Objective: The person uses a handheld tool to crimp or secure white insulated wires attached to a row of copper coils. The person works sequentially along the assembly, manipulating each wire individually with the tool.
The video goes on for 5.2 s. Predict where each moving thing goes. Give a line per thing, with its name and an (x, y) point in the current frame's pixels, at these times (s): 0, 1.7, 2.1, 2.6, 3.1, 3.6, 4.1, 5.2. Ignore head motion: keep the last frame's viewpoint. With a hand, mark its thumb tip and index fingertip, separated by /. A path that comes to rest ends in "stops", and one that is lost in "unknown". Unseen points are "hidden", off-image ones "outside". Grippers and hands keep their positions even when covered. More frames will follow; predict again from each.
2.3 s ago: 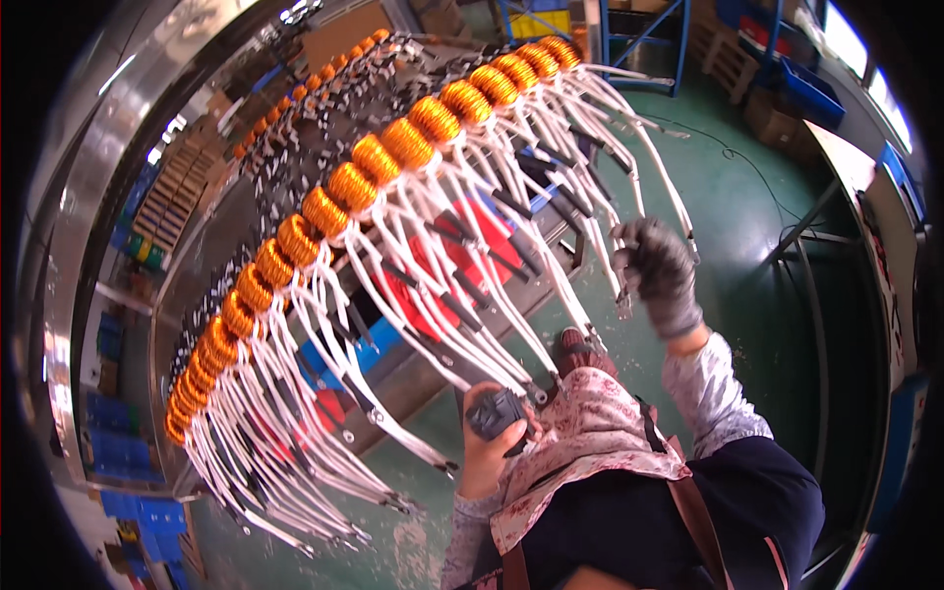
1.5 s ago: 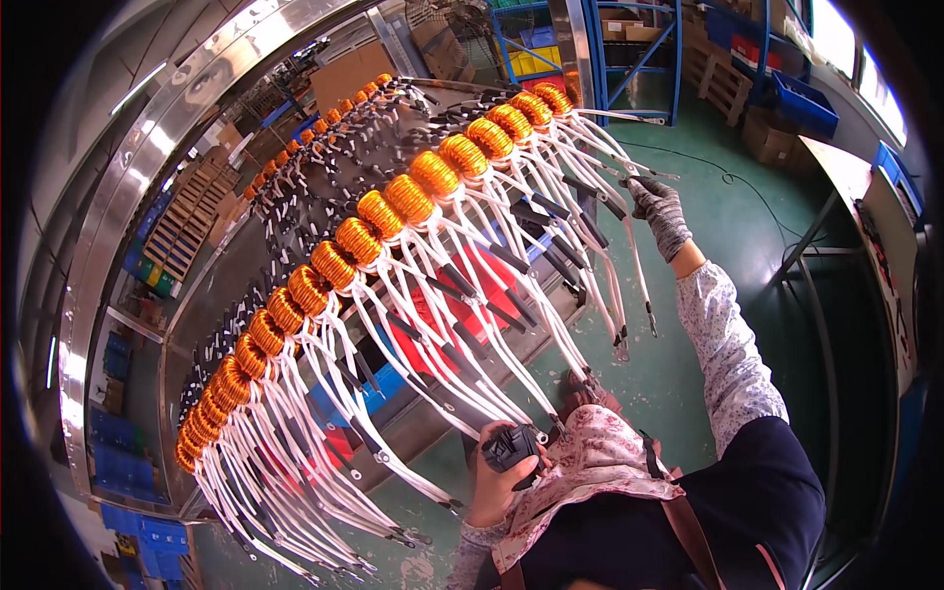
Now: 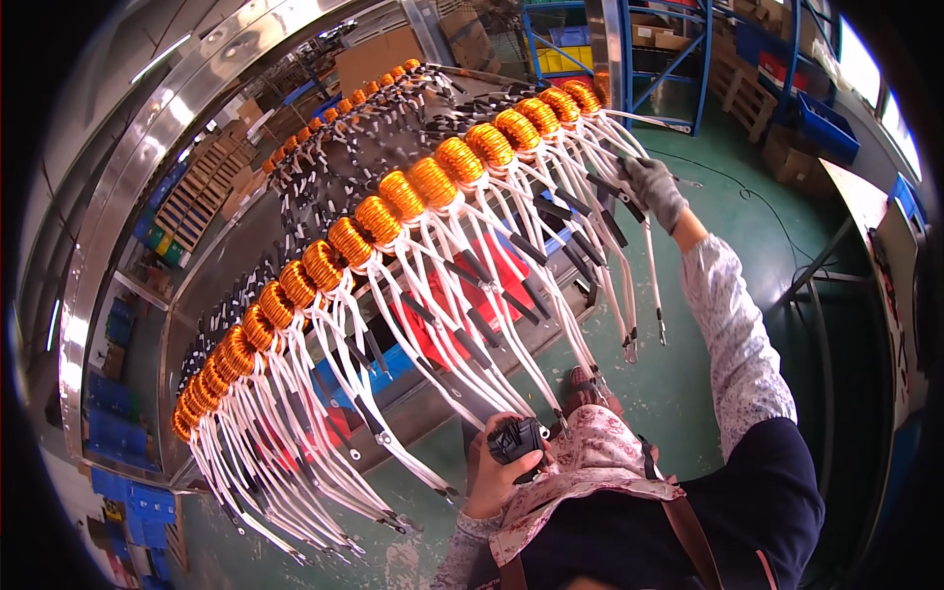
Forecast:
black sleeve tube: hidden (609, 330) (658, 172) (655, 183) (651, 179) (642, 172) (636, 151) hidden
short white wire with ring terminal: (652, 172) (652, 172) (639, 154) (638, 162) (633, 154) (627, 151) (620, 138) hidden
right hand: (624, 161)/(626, 168) (645, 317)/(616, 323) (664, 165)/(650, 170) (656, 177)/(647, 182) (656, 171)/(648, 178) (652, 161)/(643, 168) (635, 165)/(638, 148) (641, 206)/(644, 189)

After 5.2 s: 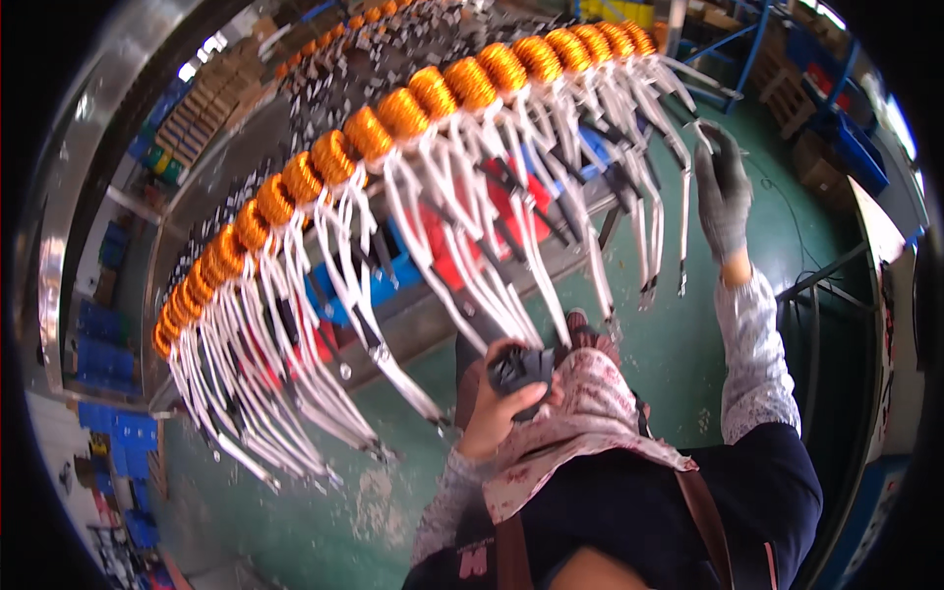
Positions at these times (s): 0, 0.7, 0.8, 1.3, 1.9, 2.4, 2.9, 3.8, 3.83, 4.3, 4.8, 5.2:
bundle of black sleeves: (519, 372) (515, 376) (519, 377) (527, 372) (519, 375) (466, 411) hidden hidden hidden (453, 546) (517, 334) (535, 338)
black sleeve tube: hidden (721, 189) (737, 188) (742, 158) (703, 173) (701, 179) (701, 168) (713, 158) (713, 155) (700, 140) (713, 151) (713, 151)
long white wire with ring terminal: (774, 177) (774, 177) (774, 177) (774, 177) (746, 153) (721, 154) (716, 152) (714, 158) (714, 156) (704, 153) (716, 173) (716, 173)
left hand: (545, 389)/(529, 346) (542, 390)/(526, 353) (545, 391)/(531, 354) (552, 390)/(539, 350) (544, 391)/(530, 354) (514, 452)/(484, 369) outside outside outside (465, 551)/(462, 504) (552, 353)/(528, 300) (565, 361)/(538, 308)
right hand: (698, 154)/(703, 140) (725, 202)/(712, 186) (744, 188)/(728, 185) (745, 154)/(733, 161) (710, 157)/(696, 175) (704, 155)/(695, 178) (702, 156)/(696, 172) (719, 153)/(708, 165) (719, 151)/(709, 164) (708, 138)/(698, 149) (646, 281)/(634, 271) (559, 350)/(569, 319)

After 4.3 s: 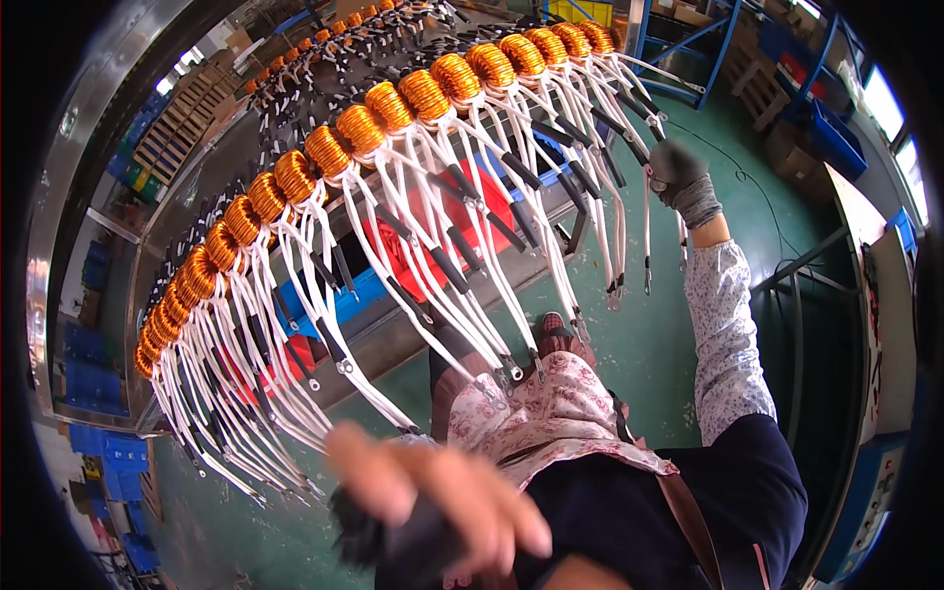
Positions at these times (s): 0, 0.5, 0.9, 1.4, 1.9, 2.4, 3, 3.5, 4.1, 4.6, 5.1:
bundle of black sleeves: (395, 534) (478, 339) (497, 343) (480, 356) (478, 373) (488, 367) (486, 369) (490, 368) (497, 372) (509, 407) (493, 377)
black sleeve tube: hidden hidden hidden (679, 168) (713, 102) (689, 90) (679, 103) (676, 101) (671, 91) hidden hidden
long white wire with ring terminal: (664, 150) (676, 170) stops
left hand: (412, 541)/(397, 492) (512, 357)/(488, 306) (529, 364)/(498, 313) (515, 370)/(490, 329) (512, 387)/(485, 349) (521, 382)/(497, 345) (517, 385)/(495, 347) (521, 383)/(498, 346) (529, 388)/(506, 350) (541, 425)/(526, 378) (547, 476)/(539, 421)
right hand: (668, 135)/(657, 146) (602, 281)/(592, 271) (520, 353)/(529, 323) (696, 173)/(676, 166) (711, 103)/(710, 108) (688, 103)/(689, 95) (674, 96)/(666, 108) (672, 94)/(667, 105) (683, 95)/(677, 103) (654, 255)/(637, 238) (522, 467)/(497, 453)

